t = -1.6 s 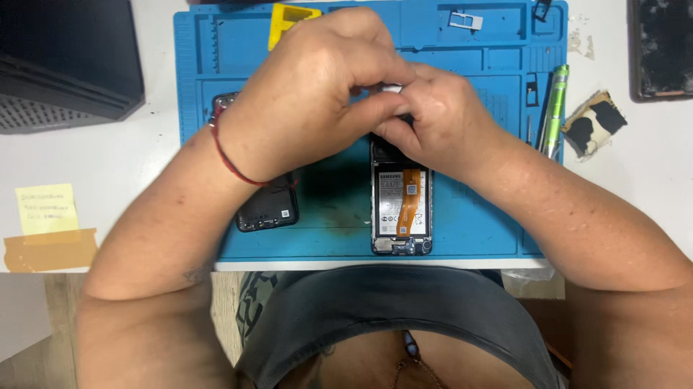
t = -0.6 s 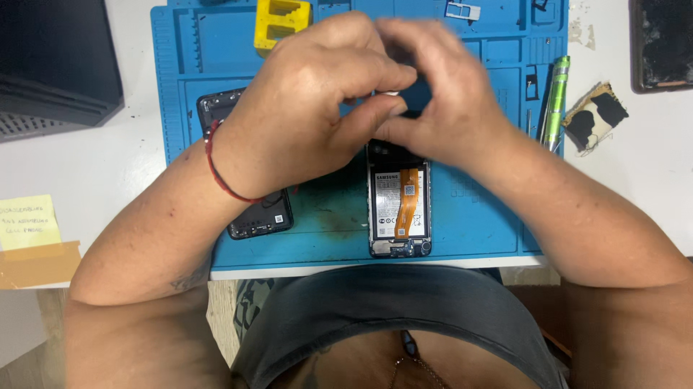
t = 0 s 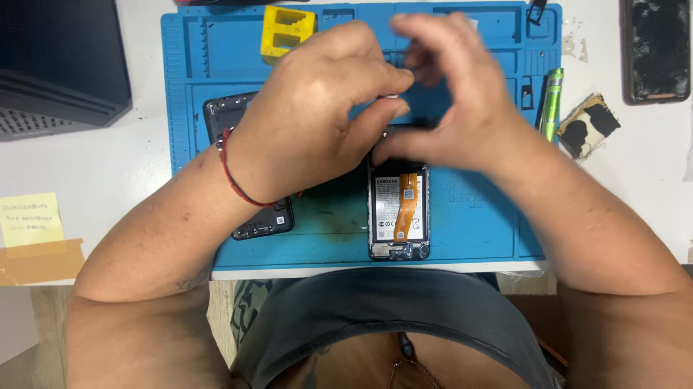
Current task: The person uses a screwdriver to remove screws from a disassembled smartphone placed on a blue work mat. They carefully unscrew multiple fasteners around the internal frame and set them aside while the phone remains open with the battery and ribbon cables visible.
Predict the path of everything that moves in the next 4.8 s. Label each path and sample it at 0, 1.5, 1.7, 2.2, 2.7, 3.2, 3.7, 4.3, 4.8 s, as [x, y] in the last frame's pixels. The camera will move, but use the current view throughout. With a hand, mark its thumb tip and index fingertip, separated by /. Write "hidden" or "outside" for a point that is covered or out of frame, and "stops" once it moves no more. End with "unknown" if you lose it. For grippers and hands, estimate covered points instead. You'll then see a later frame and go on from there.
silver precision screwdriver: [391, 98] [409, 88] [408, 89] [409, 89] [410, 91] [417, 76] [422, 73] [456, 29] [316, 2]
left hand: [403, 98]/[409, 89] [411, 89]/[426, 73] [412, 88]/[425, 74] [413, 91]/[425, 78] [413, 91]/[426, 78] [399, 93]/[399, 59] [384, 97]/[382, 91] [312, 66]/[301, 22] [296, 67]/[279, 21]
right hand: [368, 157]/[399, 22] [384, 114]/[407, 115] [385, 115]/[410, 116] [386, 117]/[411, 116] [386, 116]/[413, 118] [387, 92]/[398, 65] [393, 85]/[404, 63] [454, 27]/[446, 11] [305, 19]/[299, 12]

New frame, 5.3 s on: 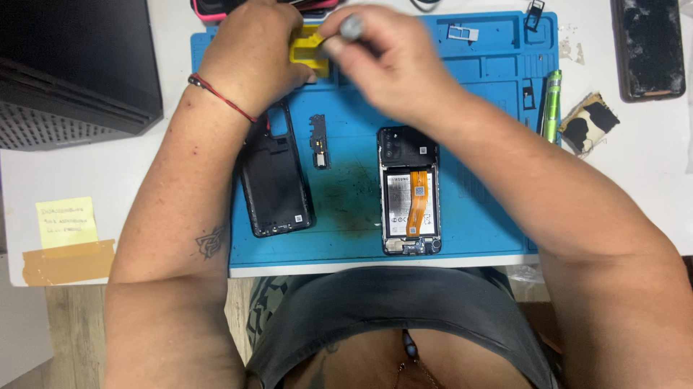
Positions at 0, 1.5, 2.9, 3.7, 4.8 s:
silver precision screwdriver: [340, 35] [413, 150] [412, 148] [414, 145] hidden
left hand: [312, 78]/[294, 40] [383, 201]/[381, 133] [385, 198]/[385, 129] [413, 145]/[422, 131] [431, 153]/[429, 142]
right hand: [333, 44]/[325, 35] [408, 153]/[402, 144] [391, 163]/[396, 146] [380, 157]/[410, 142] [413, 141]/[446, 51]

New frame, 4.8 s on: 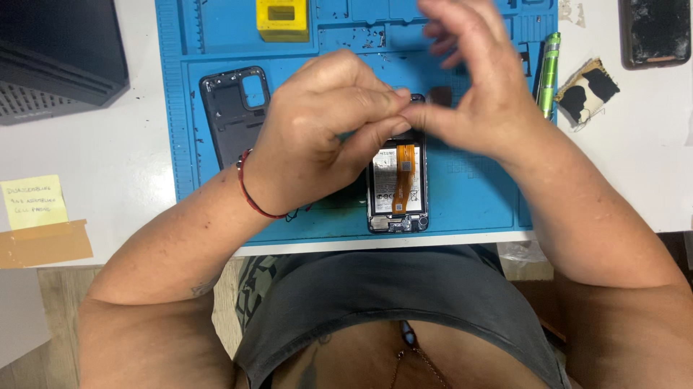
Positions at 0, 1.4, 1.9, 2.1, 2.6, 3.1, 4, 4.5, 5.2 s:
right hand: [395, 110]/[428, 4] [382, 122]/[388, 115] [378, 126]/[380, 116] [378, 126]/[380, 114] [378, 128]/[379, 113] [382, 128]/[397, 101] [377, 124]/[395, 120] [383, 123]/[395, 121] [384, 118]/[392, 119]

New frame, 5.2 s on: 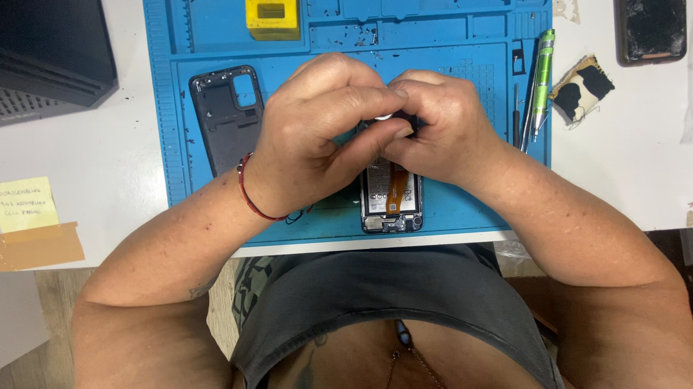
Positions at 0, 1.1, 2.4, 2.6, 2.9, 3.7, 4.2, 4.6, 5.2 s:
silver precision screwdriver: [382, 119] [414, 77] [462, 92] [458, 100] [448, 108] [446, 128] hidden hidden hidden
left hand: [402, 123]/[403, 108] [355, 59]/[373, 40] [366, 102]/[363, 96] [365, 106]/[363, 99] [365, 105]/[363, 100] [461, 141]/[471, 115] [476, 119]/[480, 99] [479, 128]/[483, 110] [477, 122]/[479, 102]
right hand: [376, 118]/[385, 120] [378, 102]/[400, 76] [436, 111]/[440, 101] [430, 121]/[436, 104] [426, 129]/[430, 111] [426, 142]/[455, 132] [423, 119]/[451, 111] [423, 130]/[440, 87] [431, 163]/[434, 52]

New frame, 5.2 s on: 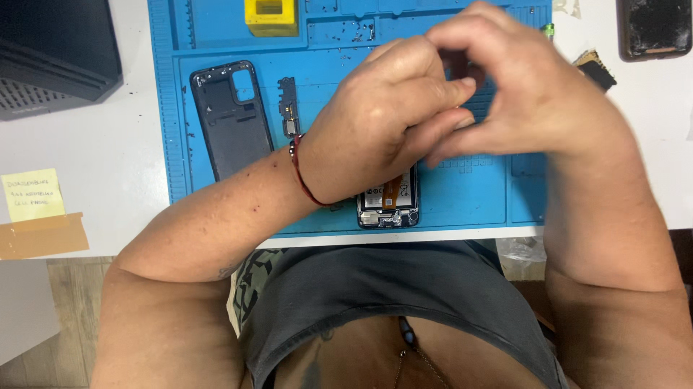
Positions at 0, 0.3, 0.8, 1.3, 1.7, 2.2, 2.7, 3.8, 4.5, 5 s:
left hand: [465, 114]/[469, 95] [464, 113]/[469, 91] [465, 108]/[470, 87] [462, 102]/[465, 78] [466, 108]/[480, 82] [463, 110]/[479, 84] [464, 112]/[483, 85] [466, 112]/[465, 83] [470, 114]/[466, 91] [468, 112]/[481, 83]
right hand: [426, 160]/[429, 48] [417, 137]/[427, 42] [419, 142]/[426, 19] [449, 110]/[446, 26] [438, 120]/[424, 109] [436, 121]/[432, 112] [437, 122]/[431, 116] [436, 116]/[436, 30] [429, 107]/[430, 3] [431, 121]/[421, 108]

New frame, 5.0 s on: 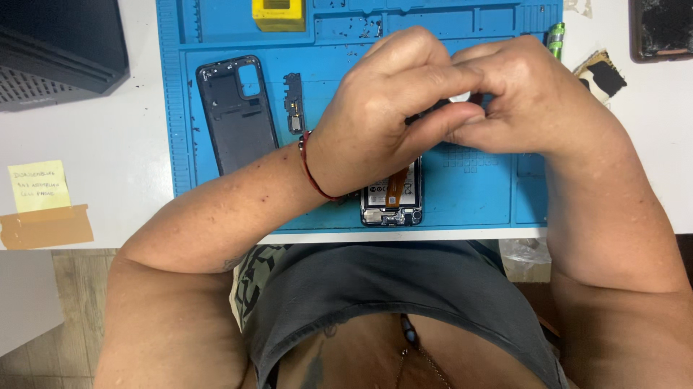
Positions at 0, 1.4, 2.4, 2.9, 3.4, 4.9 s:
silver precision screwdriver: [450, 102] [448, 86] [458, 86] hidden hidden hidden
left hand: [475, 110]/[489, 81] [466, 94]/[480, 62] [464, 91]/[476, 71] [472, 109]/[490, 90] [473, 114]/[483, 88] [472, 92]/[484, 64]
right hand: [437, 119]/[427, 106] [437, 100]/[430, 85] [432, 102]/[459, 95] [428, 116]/[468, 110] [424, 111]/[470, 97] [476, 78]/[507, 30]

